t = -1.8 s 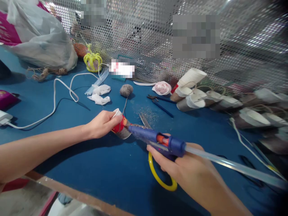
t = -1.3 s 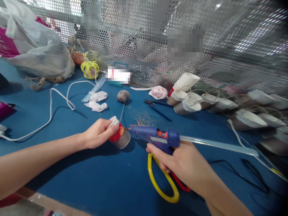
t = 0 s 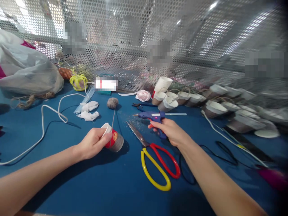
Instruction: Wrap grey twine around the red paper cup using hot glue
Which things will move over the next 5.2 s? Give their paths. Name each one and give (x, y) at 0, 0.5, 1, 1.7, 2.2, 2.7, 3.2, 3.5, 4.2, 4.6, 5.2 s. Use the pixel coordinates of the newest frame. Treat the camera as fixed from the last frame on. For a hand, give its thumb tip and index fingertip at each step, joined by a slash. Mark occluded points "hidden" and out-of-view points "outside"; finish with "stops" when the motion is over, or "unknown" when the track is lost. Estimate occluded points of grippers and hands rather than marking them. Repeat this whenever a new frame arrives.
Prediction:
red paper cup partly wrapped in twine: (113, 140) (113, 139) (114, 139) (112, 137) (115, 140) (116, 142) (115, 142) (115, 142) (113, 131) (112, 133) (114, 134)
blue hot glue gun: (154, 118) (151, 120) (150, 123) stops
left hand: (111, 133)/(107, 143) (112, 134)/(104, 144) (112, 138)/(106, 147) (112, 125)/(112, 135) (115, 131)/(114, 141) (114, 134)/(110, 146) (113, 136)/(106, 148) (112, 135)/(107, 148) (108, 127)/(113, 134) (111, 125)/(115, 133) (114, 130)/(115, 141)
right hand: (149, 122)/(150, 124) (150, 119)/(158, 127) (109, 121)/(109, 124) (126, 109)/(128, 114) (124, 110)/(126, 116) (120, 115)/(123, 122) (117, 121)/(120, 128) (115, 123)/(119, 129) (121, 113)/(118, 123) (116, 143)/(114, 125) (121, 125)/(115, 124)

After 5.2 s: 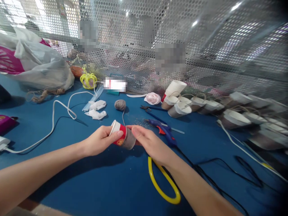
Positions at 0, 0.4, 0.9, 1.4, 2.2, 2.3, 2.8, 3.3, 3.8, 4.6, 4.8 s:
red paper cup partly wrapped in twine: (123, 136) (121, 139) (119, 139) stops
blue hot glue gun: (163, 128) (163, 128) (163, 128) (163, 128) (153, 149) (152, 151) (152, 154) (151, 155) (148, 157) (147, 160) (147, 160)
left hand: (123, 132)/(122, 143) (127, 142)/(124, 147) (123, 134)/(115, 144) (120, 133)/(113, 142) (119, 133)/(115, 142) (119, 133)/(116, 142) stops
right hand: (131, 127)/(123, 125) (128, 131)/(118, 129) (158, 118)/(157, 117) (163, 135)/(168, 136) (146, 157)/(152, 168) (145, 158)/(152, 169) (145, 161)/(147, 163) (146, 162)/(145, 161) (145, 162)/(144, 162) (142, 163)/(142, 163) (144, 162)/(142, 166)

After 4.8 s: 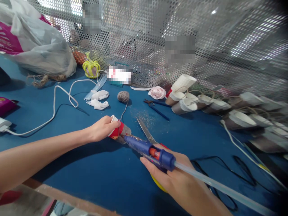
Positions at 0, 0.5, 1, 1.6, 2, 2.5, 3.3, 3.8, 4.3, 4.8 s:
red paper cup partly wrapped in twine: (120, 130) (119, 131) (119, 130) (120, 132) (120, 132) (122, 133) (121, 133) (122, 134) stops
blue hot glue gun: (150, 152) (153, 146) (152, 151) (156, 145) (157, 145) (158, 143) (159, 145) (159, 139) (156, 134) (161, 138)
left hand: (121, 122)/(119, 131) (121, 124)/(120, 133) (120, 123)/(119, 132) (121, 124)/(118, 134) (121, 125)/(116, 136) (121, 127)/(115, 137) (122, 126)/(117, 137) (122, 129)/(115, 139) stops
right hand: (146, 153)/(143, 157) (152, 150)/(146, 152) (148, 153)/(143, 157) (151, 149)/(148, 150) (151, 150)/(148, 150) (150, 147)/(150, 150) (153, 155)/(149, 155) (151, 145)/(169, 169) (151, 143)/(159, 157) (151, 145)/(153, 154)

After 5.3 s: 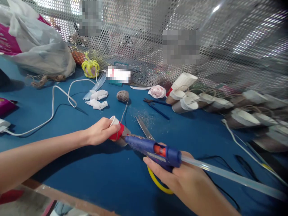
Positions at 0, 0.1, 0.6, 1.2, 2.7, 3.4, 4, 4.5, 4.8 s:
blue hot glue gun: (154, 151) (151, 152) (158, 140) (153, 131) (172, 122) stops
left hand: (121, 127)/(118, 139) (120, 126)/(115, 138) (120, 128)/(112, 137) (118, 129)/(111, 138) (120, 118)/(112, 133) (123, 122)/(113, 137) (120, 127)/(107, 138) (118, 129)/(108, 139) (118, 129)/(108, 140)
right hand: (150, 159)/(148, 156) (149, 161)/(147, 159) (149, 147)/(156, 162) (147, 137)/(150, 150) (130, 102)/(131, 108) (133, 105)/(134, 112) (126, 111)/(129, 119) (124, 113)/(127, 121) (123, 114)/(127, 122)

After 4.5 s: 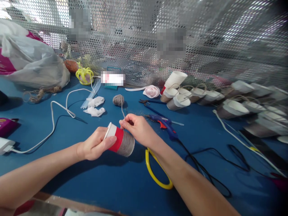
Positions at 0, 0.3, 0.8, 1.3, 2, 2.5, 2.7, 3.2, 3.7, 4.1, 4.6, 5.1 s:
red paper cup partly wrapped in twine: (121, 141) (120, 141) (120, 143) (120, 145) (119, 131) (116, 134) (119, 138) (118, 137) (118, 135) stops
blue hot glue gun: (164, 123) (164, 123) (164, 123) (164, 123) (164, 123) (164, 123) (164, 123) (164, 122) (163, 121) (153, 135) (148, 146) (146, 149)
left hand: (115, 137)/(107, 147) (115, 138)/(107, 148) (114, 141)/(105, 150) (114, 146)/(106, 154) (114, 135)/(115, 143) (120, 126)/(120, 132) (123, 134)/(122, 138) (120, 128)/(119, 138) (118, 125)/(117, 137) (117, 125)/(115, 137) stops
right hand: (120, 121)/(123, 128) (119, 122)/(124, 128) (118, 123)/(124, 129) (118, 124)/(122, 131) (125, 125)/(121, 126) (120, 140)/(122, 125) (127, 123)/(118, 127) (146, 112)/(148, 117) (165, 127)/(167, 124) (146, 146)/(143, 144) (140, 153)/(142, 150) (139, 153)/(140, 150)

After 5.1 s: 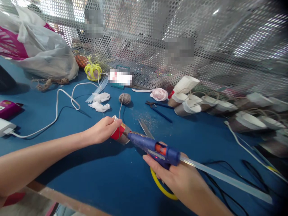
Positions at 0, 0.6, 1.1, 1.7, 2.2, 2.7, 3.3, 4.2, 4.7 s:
blue hot glue gun: (155, 149) (152, 153) (150, 156) (156, 148) (155, 150) (150, 156) (156, 148) stops
right hand: (146, 153)/(146, 151) (145, 156)/(146, 157) (143, 159)/(146, 160) (151, 153)/(147, 154) (151, 151)/(148, 153) (143, 159)/(146, 159) (150, 151)/(149, 152) (151, 149)/(149, 153) (150, 151)/(150, 155)

